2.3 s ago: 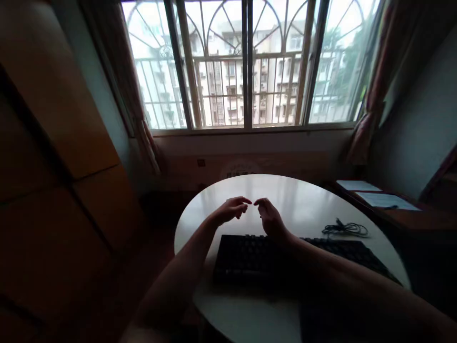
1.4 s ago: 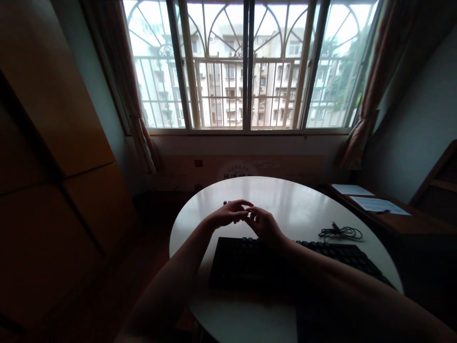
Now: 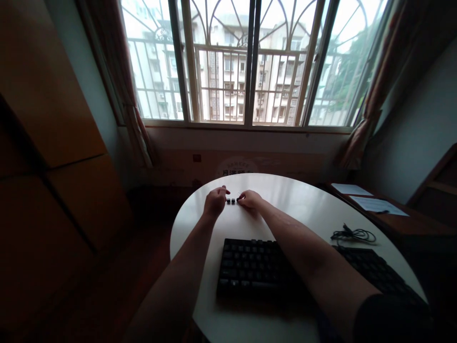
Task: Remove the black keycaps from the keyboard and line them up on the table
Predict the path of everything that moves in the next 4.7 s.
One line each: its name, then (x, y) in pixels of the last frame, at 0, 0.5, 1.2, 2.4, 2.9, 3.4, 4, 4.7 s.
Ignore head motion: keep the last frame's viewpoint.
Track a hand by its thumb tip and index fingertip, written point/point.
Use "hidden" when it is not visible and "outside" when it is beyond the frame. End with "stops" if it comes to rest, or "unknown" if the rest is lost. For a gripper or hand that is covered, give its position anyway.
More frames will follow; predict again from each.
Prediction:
wire keycap puller: hidden hidden hidden (276, 199) (311, 250) (295, 222) (284, 227) (281, 231)
left hand: (224, 186)/(229, 194) (223, 187)/(228, 194) (223, 187)/(228, 193) (218, 189)/(222, 195) (211, 196)/(213, 198) (210, 201)/(205, 197) (210, 202)/(208, 199) (210, 200)/(211, 197)
right hand: (239, 202)/(240, 200) (239, 204)/(240, 203) (238, 206)/(237, 205) (271, 182)/(263, 195) (318, 234)/(299, 249) (298, 223)/(286, 222) (286, 225)/(277, 225) (281, 233)/(272, 229)

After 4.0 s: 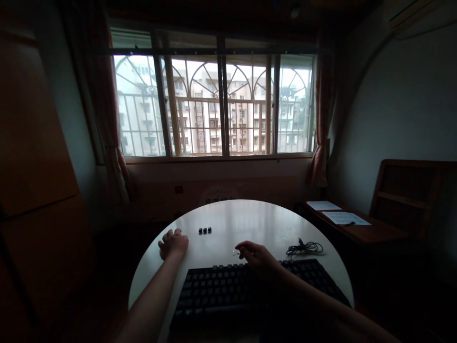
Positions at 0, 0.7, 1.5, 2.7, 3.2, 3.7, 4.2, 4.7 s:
wire keycap puller: (241, 252) (239, 256) (239, 262) (237, 259) (239, 254) (230, 242) (222, 252) (222, 253)
left hand: (182, 236)/(181, 233) (182, 234)/(184, 231) (183, 229)/(187, 227) (194, 228)/(197, 227) (201, 232)/(206, 231) (213, 227)/(218, 228) (213, 235)/(217, 236) (219, 248)/(219, 252)
right hand: (240, 249)/(236, 250) (238, 258)/(232, 255) (240, 265)/(234, 260) (240, 266)/(232, 259) (241, 261)/(233, 255) (224, 248)/(224, 248) (217, 251)/(221, 254) (217, 251)/(217, 255)

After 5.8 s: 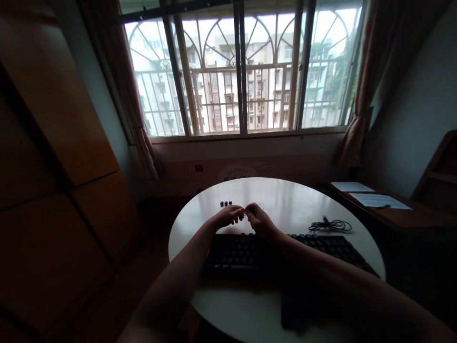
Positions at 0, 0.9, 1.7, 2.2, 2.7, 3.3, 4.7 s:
wire keycap puller: (251, 212) (252, 198) hidden hidden hidden hidden (251, 213)
black keycap: (241, 213) (244, 207) (237, 198) (240, 209) (241, 201) (236, 205) (234, 202)
left hand: (244, 211)/(244, 218) (244, 202)/(251, 195) (238, 197)/(240, 192) (240, 201)/(235, 197) (237, 211)/(235, 214) (239, 222)/(234, 223) (241, 222)/(238, 224)
right hand: (246, 212)/(246, 213) (251, 188)/(250, 201) (239, 195)/(233, 189) (242, 206)/(235, 206) (240, 203)/(239, 203) (236, 205)/(234, 205) (239, 213)/(238, 217)

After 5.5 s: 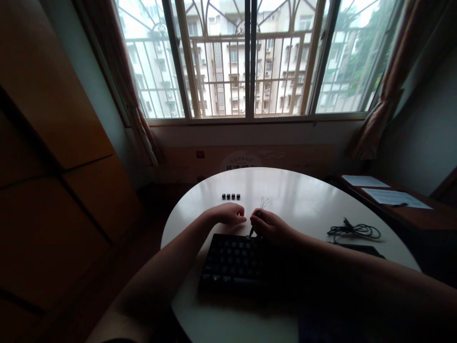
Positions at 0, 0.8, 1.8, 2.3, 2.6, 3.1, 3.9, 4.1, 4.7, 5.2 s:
wire keycap puller: (256, 221) (254, 230) (267, 208) stops
black keycap: hidden hidden (255, 214) (253, 214) (250, 215) (249, 215) (248, 204) (248, 205) hidden hidden
left hand: (245, 220)/(241, 221) (245, 221)/(242, 221) (256, 209)/(254, 221) (251, 215)/(251, 220) (249, 217)/(248, 221) (251, 220)/(247, 221) (250, 207)/(249, 208) (251, 208)/(250, 209) (250, 196)/(248, 203) (249, 205)/(253, 206)
right hand: (250, 218)/(253, 225) (245, 239)/(251, 238) (257, 208)/(259, 211) (258, 209)/(257, 210) (258, 211)/(255, 212) (257, 209)/(256, 211) (263, 202)/(258, 208) stops

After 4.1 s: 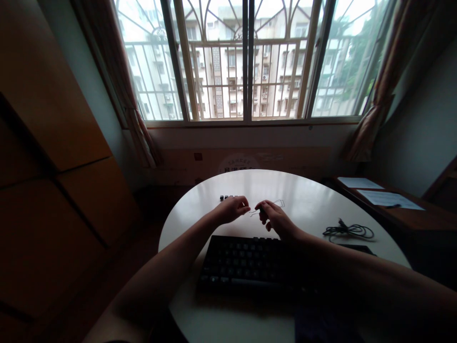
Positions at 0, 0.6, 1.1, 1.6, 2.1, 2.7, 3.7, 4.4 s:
left hand: (249, 209)/(247, 210) (247, 198)/(246, 204) (247, 206)/(251, 207) (250, 212)/(250, 206) (251, 214)/(251, 211) (251, 210)/(254, 207) (251, 214)/(251, 211) (251, 215)/(251, 212)
right hand: (261, 203)/(256, 210) (259, 203)/(256, 211) (260, 204)/(256, 211) (259, 205)/(256, 212) (258, 206)/(255, 212) (258, 206)/(255, 212) (256, 209)/(253, 215) (255, 211)/(252, 216)

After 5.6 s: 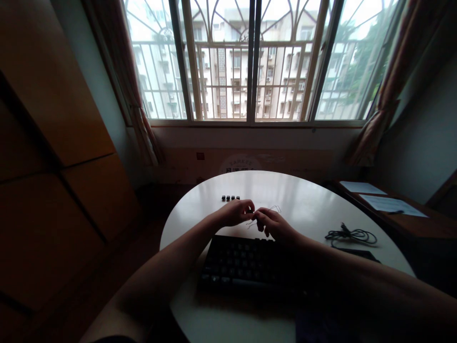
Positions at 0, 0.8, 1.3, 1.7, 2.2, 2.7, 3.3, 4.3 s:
wire keycap puller: (263, 217) (262, 218) (261, 219) (261, 219) (261, 218) (263, 217) (272, 209) (271, 216)
black keycap: (249, 210) (249, 210) (249, 211) (249, 212) (249, 211) (249, 211) (256, 208) (259, 210)
right hand: (256, 214)/(253, 221) (254, 216)/(251, 222) (254, 216)/(250, 223) (253, 216)/(251, 225) (253, 217)/(251, 224) (255, 213)/(253, 220) (270, 198)/(264, 208) (261, 211)/(260, 221)

